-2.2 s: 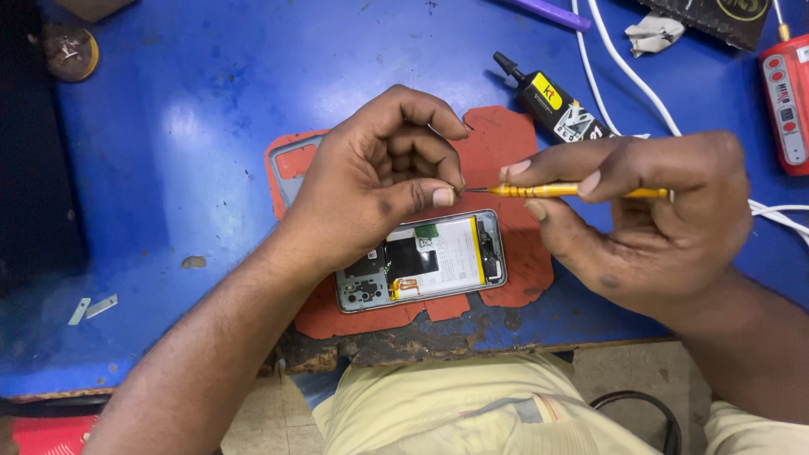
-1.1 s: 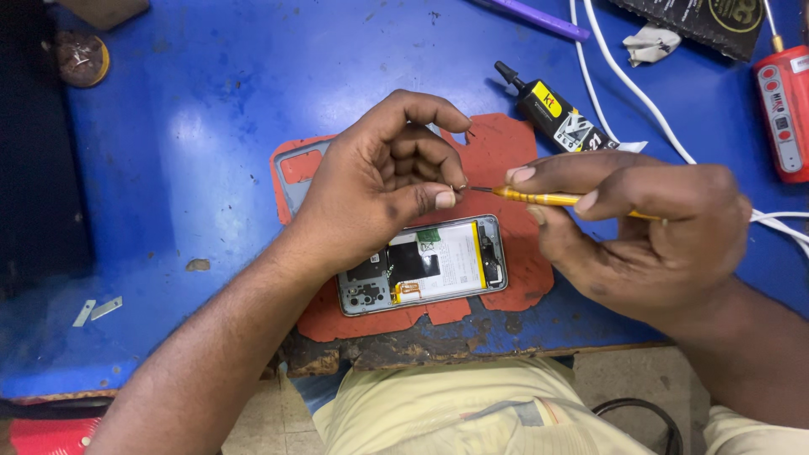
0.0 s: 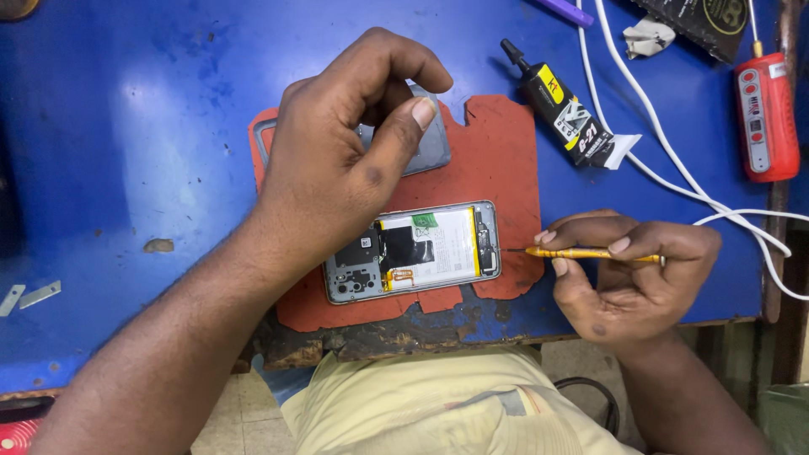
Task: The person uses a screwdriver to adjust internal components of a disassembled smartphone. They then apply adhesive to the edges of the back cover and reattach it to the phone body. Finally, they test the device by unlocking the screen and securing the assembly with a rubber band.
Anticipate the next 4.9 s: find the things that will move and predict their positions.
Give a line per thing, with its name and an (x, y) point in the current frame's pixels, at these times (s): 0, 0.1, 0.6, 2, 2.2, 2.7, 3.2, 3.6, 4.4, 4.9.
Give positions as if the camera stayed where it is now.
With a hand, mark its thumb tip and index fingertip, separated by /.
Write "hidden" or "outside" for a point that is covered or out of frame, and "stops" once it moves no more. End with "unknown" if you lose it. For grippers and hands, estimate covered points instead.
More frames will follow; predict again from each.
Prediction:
yellow precision screwdriver: (587, 254) (587, 250) (581, 250) (545, 257) (544, 243) (553, 239) (550, 242) (590, 214) (576, 215) (550, 281)
left hand: (422, 104)/(430, 92) (423, 105)/(431, 91) (424, 107)/(435, 95) (433, 148)/(475, 103) (444, 156)/(482, 107) (452, 173)/(494, 125) (448, 174)/(498, 126) (465, 195)/(512, 132) (470, 225)/(525, 139) (427, 209)/(496, 133)
right hand: (559, 253)/(632, 240) (561, 249)/(632, 235) (554, 248)/(621, 237) (537, 272)/(548, 260) (526, 255)/(551, 236) (513, 251)/(543, 221) (509, 254)/(541, 220) (558, 221)/(638, 201) (534, 221)/(612, 197) (530, 282)/(581, 277)

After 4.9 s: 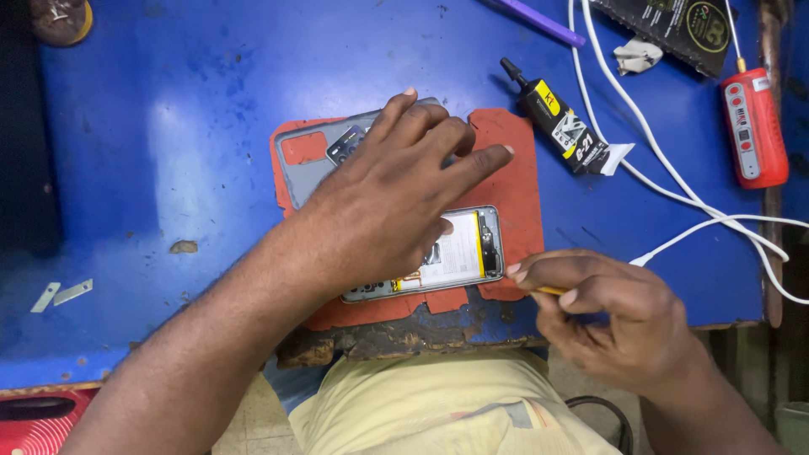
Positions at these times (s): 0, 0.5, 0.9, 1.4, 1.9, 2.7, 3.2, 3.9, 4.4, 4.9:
yellow precision screwdriver: (551, 289) (535, 296) (536, 282) (531, 279) (531, 280) (516, 289) (601, 200) (581, 207) (602, 224) (581, 234)
left hand: (433, 221)/(500, 150) (438, 227)/(492, 153) (460, 277)/(481, 196) (463, 287)/(464, 217) (466, 283)/(463, 222) (475, 293)/(469, 219) (400, 145)/(405, 137) (406, 170)/(432, 156) (479, 198)/(489, 158) (485, 200)/(493, 160)
right hand: (532, 291)/(581, 285) (516, 306)/(554, 294) (506, 292)/(533, 268) (505, 287)/(525, 274) (503, 290)/(529, 270) (503, 305)/(515, 286) (571, 203)/(630, 172) (551, 207)/(619, 182) (573, 224)/(659, 212) (550, 238)/(620, 226)

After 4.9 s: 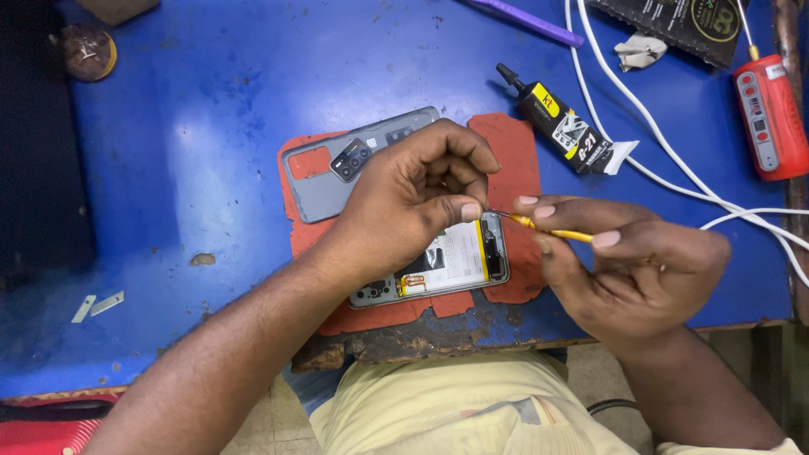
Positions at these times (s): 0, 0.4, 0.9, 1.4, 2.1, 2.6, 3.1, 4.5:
yellow precision screwdriver: (575, 235) (570, 230) (594, 250) (549, 283) (532, 283) (525, 276) (526, 274) (585, 198)
left hand: (482, 205)/(487, 165) (482, 211)/(492, 167) (460, 236)/(493, 156) (449, 254)/(460, 204) (446, 177)/(446, 146) (392, 165)/(393, 152) (400, 158)/(401, 134) (464, 205)/(480, 141)
right hand: (545, 239)/(613, 226) (546, 233)/(600, 214) (570, 258)/(624, 238) (533, 294)/(566, 287) (532, 301)/(552, 292) (531, 298)/(546, 276) (532, 295)/(550, 281) (545, 201)/(567, 196)

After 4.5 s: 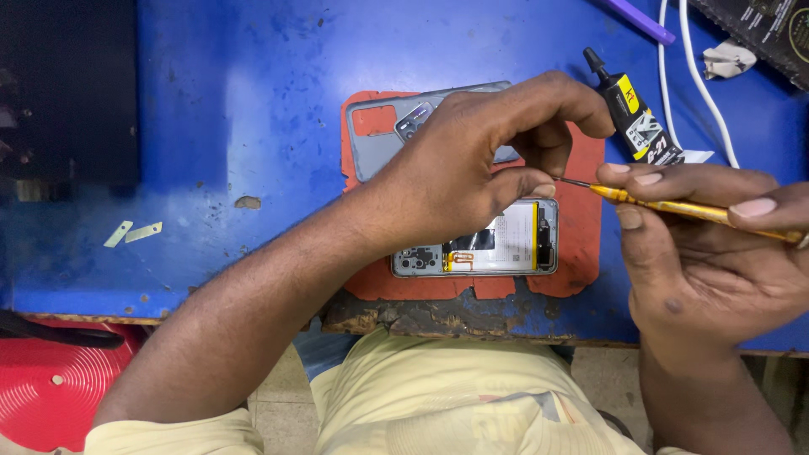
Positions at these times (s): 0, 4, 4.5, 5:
yellow precision screwdriver: (685, 210) (484, 182) stops
right hand: (634, 207)/(664, 205) (470, 202)/(505, 161) stops

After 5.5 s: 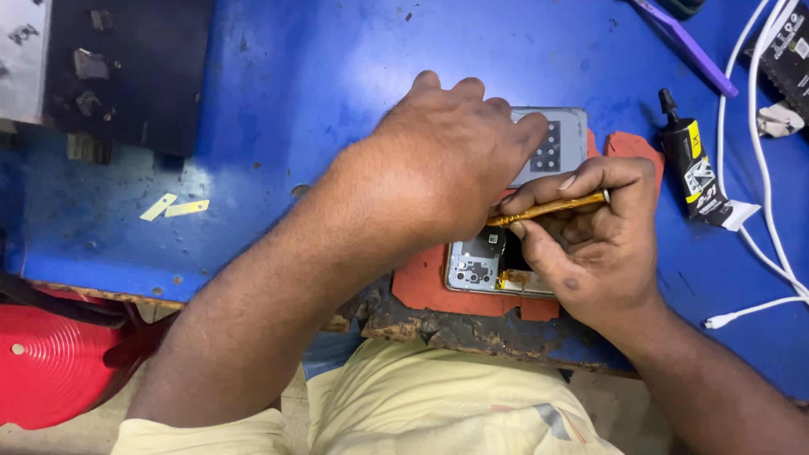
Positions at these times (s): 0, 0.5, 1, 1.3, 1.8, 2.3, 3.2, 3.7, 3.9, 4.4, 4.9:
yellow precision screwdriver: (544, 210) (567, 211) (543, 226) (540, 228) (539, 228) (537, 227) (708, 171) (704, 187) (702, 195) (703, 199) (685, 188)
left hand: (482, 197)/(515, 141) (477, 183)/(508, 134) (473, 186)/(502, 135) (480, 184)/(504, 133) (474, 203)/(503, 140) (490, 182)/(515, 131) (587, 177)/(573, 159) (582, 182)/(568, 162) (579, 184)/(562, 162) (582, 183)/(564, 163) (569, 191)/(566, 168)
right hand: (528, 226)/(573, 188) (546, 225)/(603, 198) (525, 236)/(573, 211) (522, 238)/(569, 214) (523, 240)/(571, 214) (523, 235)/(572, 211) (675, 170)/(771, 167) (666, 187)/(756, 188) (657, 188)/(752, 199) (656, 191)/(753, 204) (641, 184)/(734, 190)

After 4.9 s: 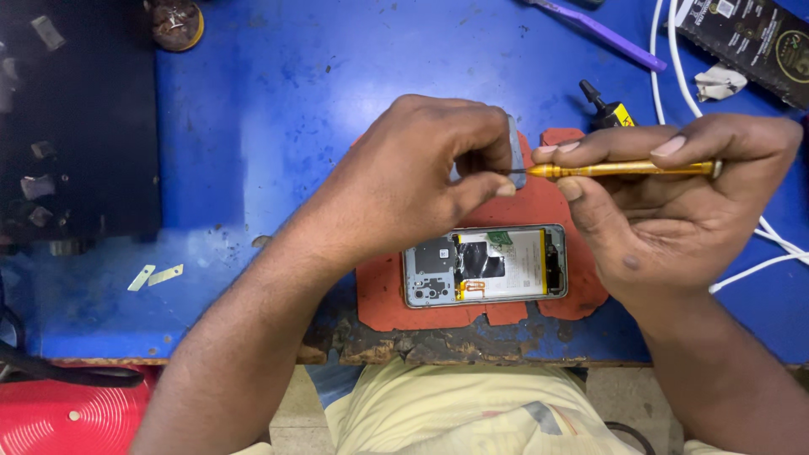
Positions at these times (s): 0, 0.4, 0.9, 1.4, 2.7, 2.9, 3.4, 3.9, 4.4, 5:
yellow precision screwdriver: (617, 168) (564, 210) (459, 250) (440, 245) (431, 235) (437, 232) (537, 173) (619, 183) (616, 161) (604, 163)
left hand: (505, 193)/(496, 171) (409, 93)/(432, 62) (390, 75)/(410, 43) unknown
right hand: (577, 171)/(662, 162) (538, 211)/(606, 189) (453, 258)/(479, 241) (431, 257)/(460, 234) (427, 258)/(425, 239) (429, 250)/(429, 229) (510, 188)/(535, 136) (619, 189)/(631, 171) (583, 148)/(580, 125) (561, 147)/(567, 136)

